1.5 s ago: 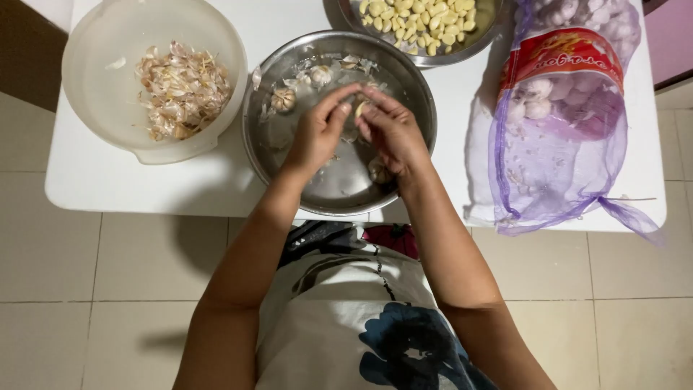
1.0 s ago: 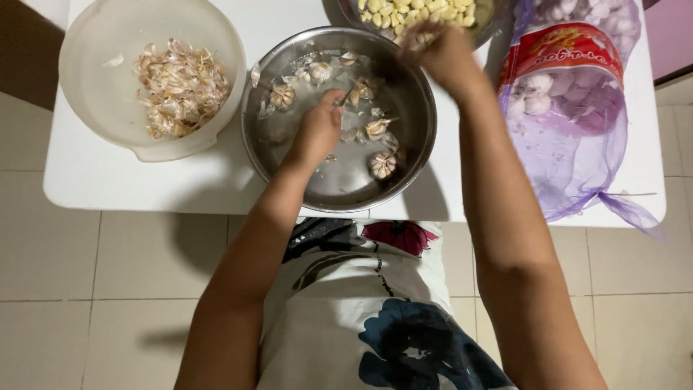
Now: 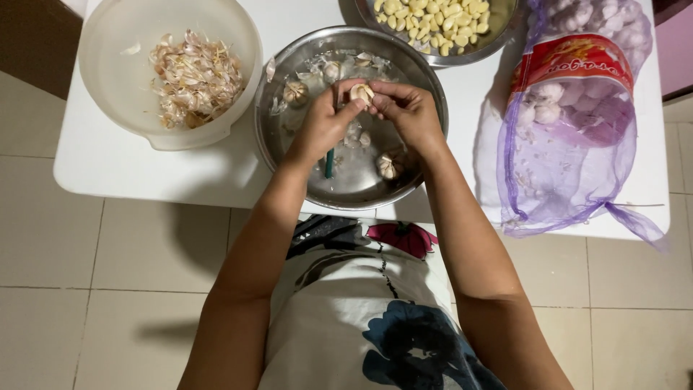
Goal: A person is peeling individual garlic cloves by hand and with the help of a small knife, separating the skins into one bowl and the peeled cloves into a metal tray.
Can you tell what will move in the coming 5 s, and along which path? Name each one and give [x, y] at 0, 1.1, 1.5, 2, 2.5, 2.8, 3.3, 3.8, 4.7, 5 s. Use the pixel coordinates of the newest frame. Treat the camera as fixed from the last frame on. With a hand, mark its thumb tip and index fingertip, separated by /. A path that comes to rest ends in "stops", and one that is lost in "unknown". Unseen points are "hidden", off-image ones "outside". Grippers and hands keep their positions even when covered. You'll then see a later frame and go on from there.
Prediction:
small knife with teal handle: [330, 146] [324, 132] hidden hidden hidden hidden hidden hidden [352, 116] [351, 116]
partial garlic bulb: [361, 94] [348, 108] hidden hidden hidden hidden hidden hidden hidden hidden
left hand: [363, 100]/[365, 78] [346, 98]/[351, 119] [356, 116]/[346, 113] [363, 106]/[370, 94] [360, 105]/[367, 92] [359, 106]/[366, 97] [358, 103]/[365, 95] [361, 97]/[367, 87] [368, 104]/[374, 85] [364, 107]/[373, 90]
right hand: [374, 97]/[373, 83] [375, 118]/[375, 107] [369, 117]/[373, 109] [375, 90]/[379, 86] [373, 98]/[377, 91] [366, 101]/[373, 93] [366, 101]/[373, 92] [373, 92]/[378, 84] [378, 91]/[377, 77] [379, 92]/[377, 79]

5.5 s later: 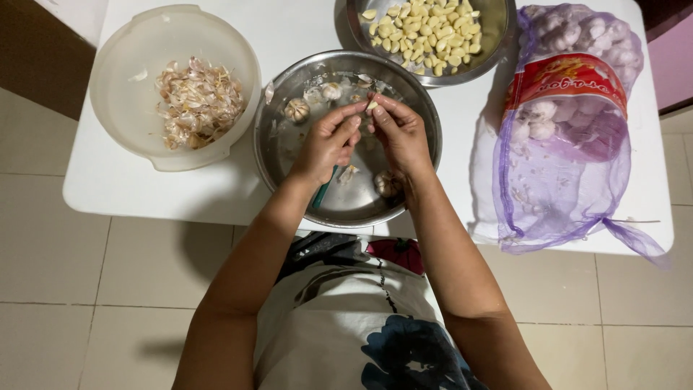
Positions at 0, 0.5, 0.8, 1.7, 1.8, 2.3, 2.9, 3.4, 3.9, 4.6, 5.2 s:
small knife with teal handle: [336, 165] [336, 164] [333, 162] [319, 175] [321, 173] [321, 171] [328, 144] [325, 160] [327, 155] stops
left hand: [355, 118]/[364, 104] [357, 119]/[364, 105] [359, 123]/[366, 103] [344, 121]/[349, 108] [335, 122]/[342, 104] [343, 132]/[339, 126] [341, 113]/[345, 106] [348, 122]/[345, 101] [356, 131]/[350, 116] [352, 120]/[355, 114] [356, 132]/[358, 121]

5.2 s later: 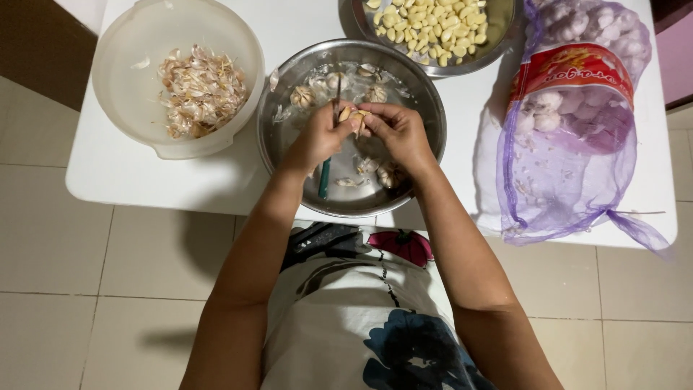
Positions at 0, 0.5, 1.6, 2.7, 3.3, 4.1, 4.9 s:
small knife with teal handle: [330, 141] [317, 170] [351, 126] [334, 156] [338, 136] [353, 131] [335, 158]
slender garlic clove: hidden [342, 120] [379, 102] [377, 102] [384, 98] [389, 97] [391, 97]
left hand: [360, 122]/[362, 111] [342, 123]/[333, 121] [372, 113]/[380, 92] [366, 107]/[370, 100] [349, 96]/[353, 86] [372, 118]/[380, 97] [360, 108]/[368, 87]
right hand: [364, 115]/[361, 102] [374, 127]/[377, 125] [382, 103]/[383, 97] [382, 102]/[383, 94] [390, 103]/[385, 90] [388, 100]/[391, 86] [396, 98]/[395, 88]

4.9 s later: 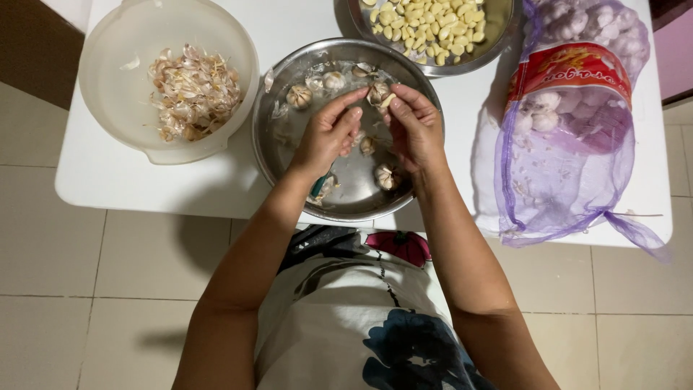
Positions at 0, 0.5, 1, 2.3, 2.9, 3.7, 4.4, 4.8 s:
small knife with teal handle: [330, 163] [334, 161] hidden [326, 160] [323, 150] hidden hidden [332, 148]
slender garlic clove: [388, 100] [385, 101] [384, 102] [363, 111] [347, 106] hidden hidden hidden
left hand: [356, 112]/[364, 90] [363, 119]/[372, 101] [363, 120]/[373, 103] [359, 117]/[353, 99] [343, 110]/[348, 102] [350, 128]/[350, 115] [351, 131]/[357, 122] [355, 109]/[359, 106]
right hand: [392, 101]/[391, 90] [392, 102]/[392, 94] [388, 107]/[390, 90] [361, 115]/[361, 105] [383, 163]/[374, 148] [395, 159]/[398, 153] [406, 134]/[402, 127] [442, 31]/outside

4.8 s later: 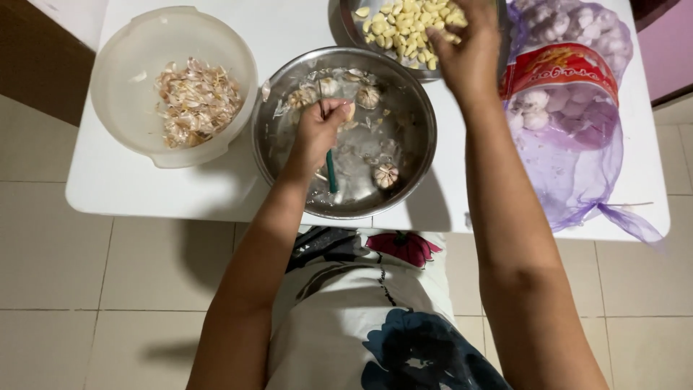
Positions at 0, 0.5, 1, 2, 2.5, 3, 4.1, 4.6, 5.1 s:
small knife with teal handle: [326, 146] [327, 155] [347, 114] [351, 114] [326, 161] [327, 148] hidden hidden [322, 170]
garlic clove: [350, 110] [361, 98] [369, 97] [366, 104] [364, 101] [366, 108] [373, 99] stops
left hand: [347, 107]/[351, 106] [335, 96]/[343, 99] [359, 112]/[364, 89] [357, 111]/[362, 97] [352, 106]/[358, 100] [337, 99]/[342, 92] [358, 113]/[369, 87] [353, 112]/[366, 89] [348, 113]/[356, 92]
right hand: [426, 32]/outside [369, 93]/[366, 88] [374, 98]/[371, 91] [367, 105]/[369, 97] [369, 99]/[371, 91] [371, 110]/[369, 100] [370, 108]/[377, 95] [372, 102]/[376, 90] [378, 103]/[375, 87]

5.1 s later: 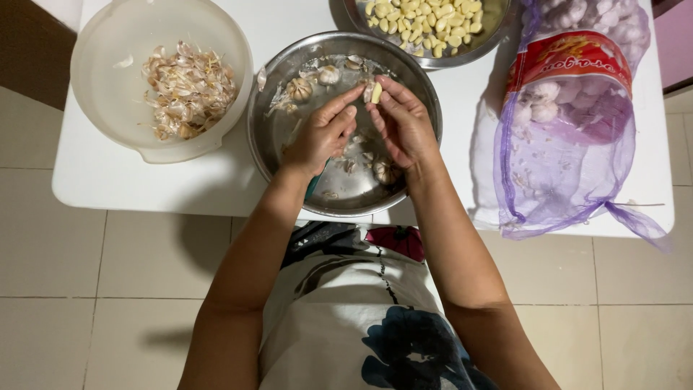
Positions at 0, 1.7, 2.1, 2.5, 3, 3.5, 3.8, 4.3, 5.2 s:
small knife with teal handle: [323, 168] [341, 107] [332, 98] [284, 84] [264, 129] [250, 160] [258, 147] [275, 121] [277, 131]
left hand: [350, 108]/[359, 85] [326, 139]/[328, 107] [325, 115]/[328, 95] [287, 83]/[291, 58] [286, 127]/[312, 93] [294, 148]/[299, 150] [303, 149]/[307, 144] [279, 134]/[277, 110] [279, 138]/[285, 113]
right hand: [382, 97]/[379, 79] [446, 3]/outside [395, 112]/[395, 110] [370, 106]/[366, 103] [340, 155]/[335, 109] [340, 193]/[326, 166] [310, 192]/[318, 160] [355, 136]/[345, 126] [312, 140]/[307, 132]

